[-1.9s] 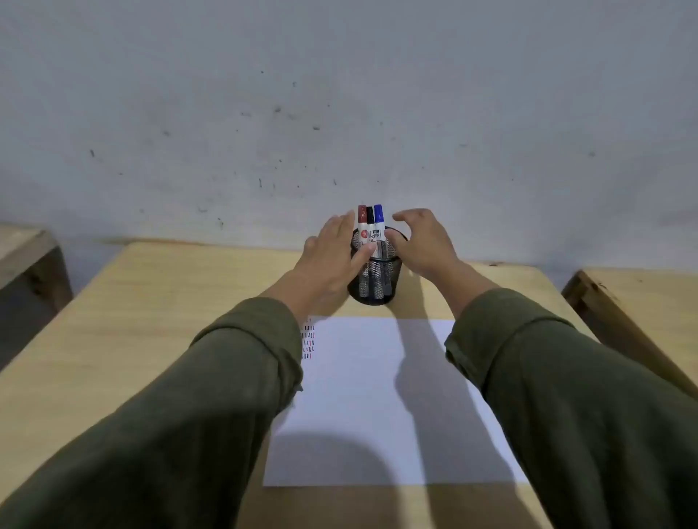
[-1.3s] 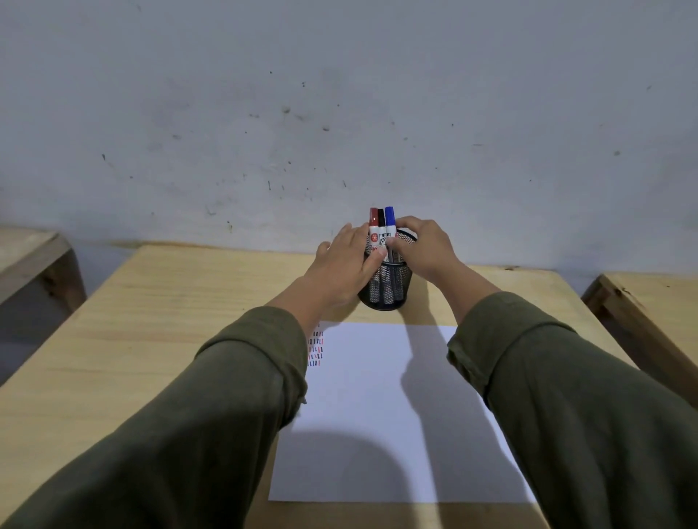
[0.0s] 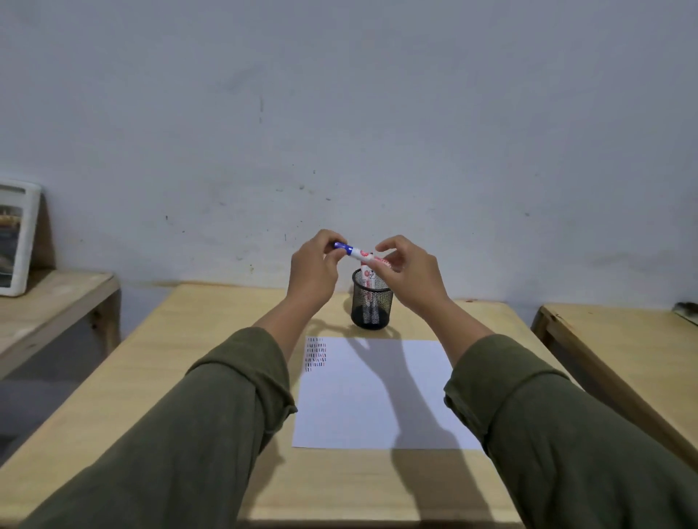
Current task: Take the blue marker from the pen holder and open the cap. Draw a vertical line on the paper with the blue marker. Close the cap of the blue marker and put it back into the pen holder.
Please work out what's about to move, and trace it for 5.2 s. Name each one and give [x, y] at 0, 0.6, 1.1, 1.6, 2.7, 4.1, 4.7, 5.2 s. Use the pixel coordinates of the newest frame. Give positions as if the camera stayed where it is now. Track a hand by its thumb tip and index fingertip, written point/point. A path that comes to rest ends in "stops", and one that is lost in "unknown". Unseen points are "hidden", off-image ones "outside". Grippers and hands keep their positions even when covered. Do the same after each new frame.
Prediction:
blue marker: [368, 257] [390, 259] [401, 274] [383, 290] [360, 350] [352, 357] [361, 352] [382, 310]
blue marker cap: [342, 248] [349, 273] [355, 277] [318, 296] [286, 356] [289, 358] [290, 359] [308, 312]
left hand: [340, 248]/[346, 245] [341, 272]/[349, 273] [349, 274]/[358, 277] [311, 283]/[317, 312] [293, 358]/[289, 359] [304, 384]/[255, 352] [295, 363]/[294, 340] [303, 315]/[308, 306]
right hand: [368, 261]/[375, 255] [371, 259]/[377, 245] [379, 268]/[375, 269] [361, 283]/[356, 283] [328, 354]/[329, 349] [323, 364]/[325, 362] [333, 352]/[334, 352] [356, 307]/[356, 304]

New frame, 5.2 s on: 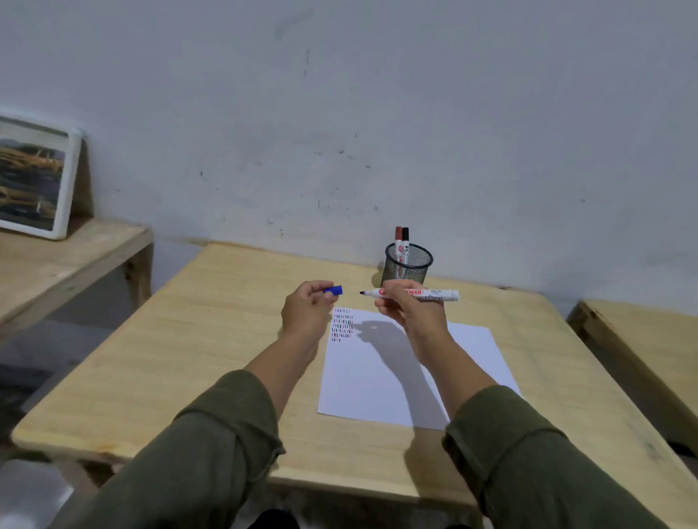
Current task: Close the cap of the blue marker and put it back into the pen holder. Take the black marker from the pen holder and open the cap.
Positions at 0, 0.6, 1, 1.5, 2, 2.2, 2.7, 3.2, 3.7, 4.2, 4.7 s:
blue marker: [411, 294] [418, 288] [425, 282] [404, 284] [387, 286] [404, 279] [421, 230] [408, 262] [409, 264] [400, 268] [400, 268]
blue marker cap: [334, 290] [366, 289] [374, 287] [361, 278] [365, 247] [395, 237] [428, 201] [410, 237] [411, 245] [399, 242] [399, 242]
black marker: [405, 257] [405, 257] [405, 257] [405, 257] [405, 257] [405, 257] [405, 257] [405, 257] [405, 257] [404, 261] [407, 229]
black marker cap: [405, 233] [405, 233] [405, 233] [405, 233] [405, 233] [405, 233] [405, 233] [405, 233] [405, 233] [404, 243] [409, 199]
left hand: [328, 293]/[334, 284] [356, 288]/[367, 282] [363, 282]/[374, 286] [353, 278]/[364, 273] [356, 247]/[372, 238] [381, 241]/[390, 220] [398, 256]/[379, 239] [397, 260]/[385, 252] [397, 260]/[383, 251] [398, 262]/[379, 247] [413, 198]/[415, 187]
right hand: [384, 289]/[385, 286] [387, 287]/[392, 282] [394, 278]/[401, 281] [376, 290]/[379, 274] [380, 280]/[376, 257] [392, 263]/[384, 258] [417, 217]/[421, 211] [405, 254]/[406, 226] [409, 256]/[404, 230] [395, 254]/[400, 237] [405, 214]/[424, 187]

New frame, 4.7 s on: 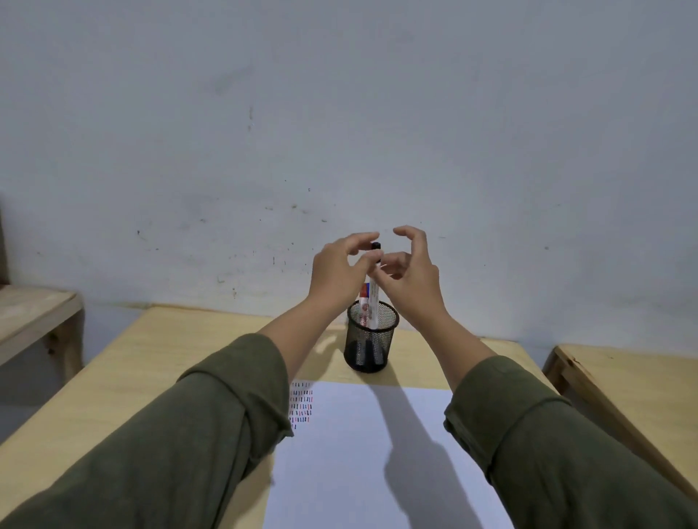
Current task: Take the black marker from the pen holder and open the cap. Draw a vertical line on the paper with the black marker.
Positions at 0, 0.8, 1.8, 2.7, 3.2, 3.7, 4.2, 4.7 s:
black marker: [374, 285] [378, 294] [385, 356] [359, 415] [340, 423] [338, 422] [338, 422] [345, 421]
black marker cap: [375, 250] [328, 300] [324, 349] [271, 414] [274, 413] [274, 413] [274, 413] [272, 419]
left hand: [379, 250]/[381, 236] [320, 293]/[323, 294] [321, 321]/[324, 365] [284, 410]/[274, 409] [293, 432]/[267, 406] [293, 433]/[269, 404] [294, 431]/[267, 402] [289, 420]/[287, 393]
right hand: [372, 267]/[392, 236] [382, 283]/[400, 256] [351, 345]/[346, 338] [332, 403]/[328, 398] [313, 419]/[313, 420] [309, 419]/[311, 419] [309, 421]/[311, 422] [317, 408]/[319, 413]

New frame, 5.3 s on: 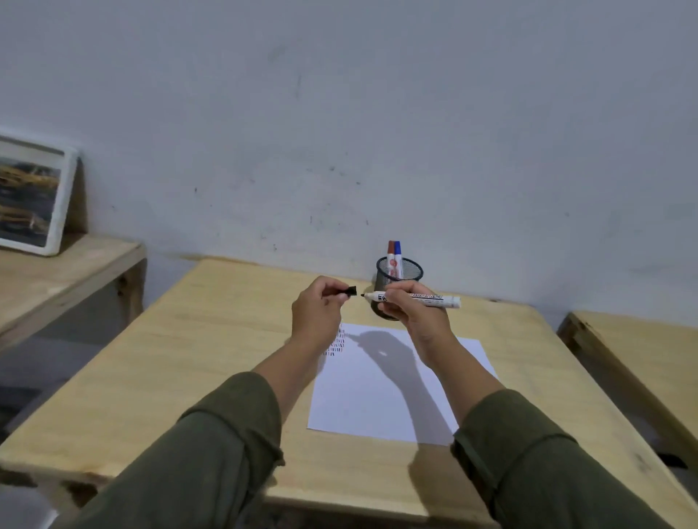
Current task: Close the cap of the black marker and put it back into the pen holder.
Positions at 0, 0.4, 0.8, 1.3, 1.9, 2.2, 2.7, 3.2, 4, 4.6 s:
black marker: [412, 299] [436, 276] [439, 271] [436, 272] [434, 269] [421, 269] [400, 276] [423, 235] [405, 267] [407, 274]
black marker cap: [349, 291] [375, 273] [382, 270] [385, 272] [383, 266] [379, 255] [375, 243] [430, 205] [408, 245] [412, 252]
left hand: [342, 296]/[349, 289] [362, 280]/[371, 272] [370, 274]/[380, 268] [381, 275]/[389, 268] [379, 271]/[385, 261] [371, 255]/[373, 244] [368, 243]/[369, 233] [381, 252]/[377, 242] [392, 265]/[382, 256] [390, 268]/[382, 257]
right hand: [386, 295]/[388, 293] [408, 271]/[412, 271] [409, 265]/[411, 268] [405, 269]/[408, 271] [402, 264]/[403, 265] [389, 287]/[386, 259] [394, 273]/[384, 257] [418, 236]/[438, 197] [399, 269]/[403, 240] [393, 265]/[388, 238]

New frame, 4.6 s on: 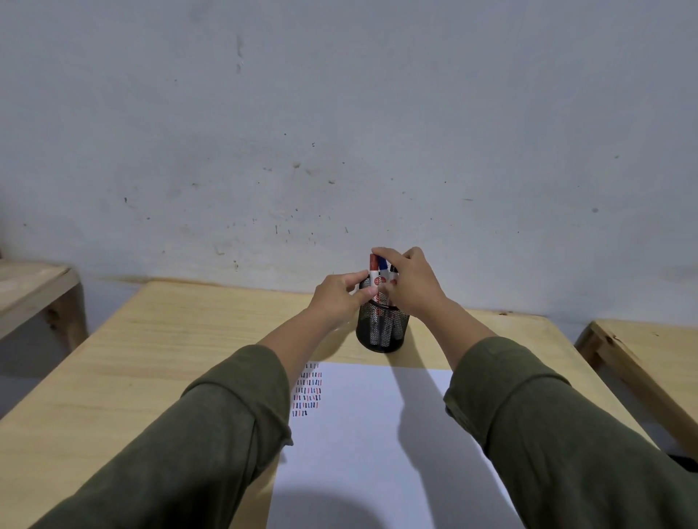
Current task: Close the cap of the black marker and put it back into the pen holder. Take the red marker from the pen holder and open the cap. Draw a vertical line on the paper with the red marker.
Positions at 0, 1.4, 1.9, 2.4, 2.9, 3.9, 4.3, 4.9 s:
red marker: [374, 290] [382, 276] [346, 246] [387, 356] [363, 400] [365, 421] [358, 424] [355, 425]
red marker cap: [374, 262] [382, 243] [298, 211] [314, 340] [302, 384] [276, 412] stops
left hand: [377, 289]/[368, 273] [386, 248]/[388, 240] [297, 210]/[296, 205] [314, 329]/[324, 340] [300, 357]/[313, 384] [293, 418]/[282, 408] [294, 436]/[244, 383] [294, 436]/[244, 383]
right hand: [383, 283]/[375, 247] [377, 252]/[396, 211] [364, 256]/[376, 249] [356, 309]/[343, 324] [335, 372]/[315, 375] [329, 407]/[330, 400] [328, 411]/[326, 413] [324, 411]/[324, 414]

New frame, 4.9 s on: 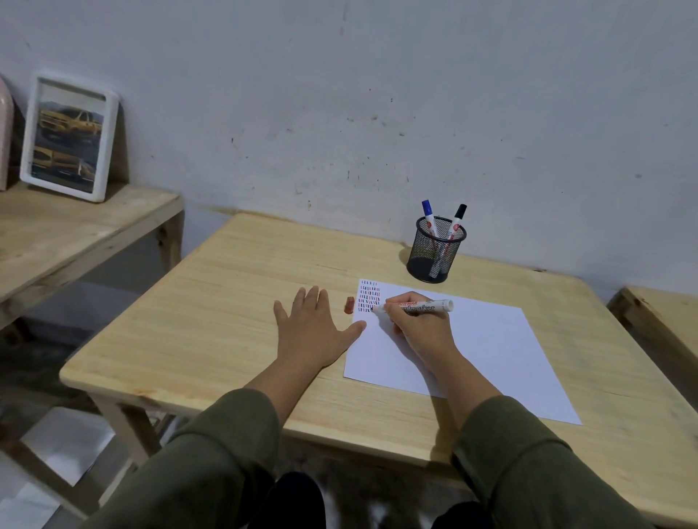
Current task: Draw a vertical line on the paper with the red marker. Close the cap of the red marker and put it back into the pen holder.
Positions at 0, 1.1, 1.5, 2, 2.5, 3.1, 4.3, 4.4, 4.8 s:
red marker: [413, 308] [422, 303] [451, 269] [469, 235] [466, 230] [473, 226] [453, 224] [465, 214] [464, 197]
red marker cap: [349, 304] [351, 302] [366, 257] [400, 230] [409, 225] [419, 222] [458, 182] [479, 174] [477, 165]
left hand: [361, 320]/[320, 285] [355, 304]/[359, 287] [358, 263]/[365, 253] [385, 234]/[396, 224] [397, 217]/[413, 216] [413, 216]/[417, 212] [414, 199]/[415, 194] [416, 209]/[413, 201] [430, 223]/[413, 207]
right hand: [387, 304]/[385, 307] [392, 296]/[392, 291] [419, 264]/[420, 258] [433, 229]/[435, 230] [432, 224]/[435, 227] [435, 221]/[439, 222] [454, 210]/[474, 170] [468, 197]/[493, 152] [468, 187]/[482, 147]

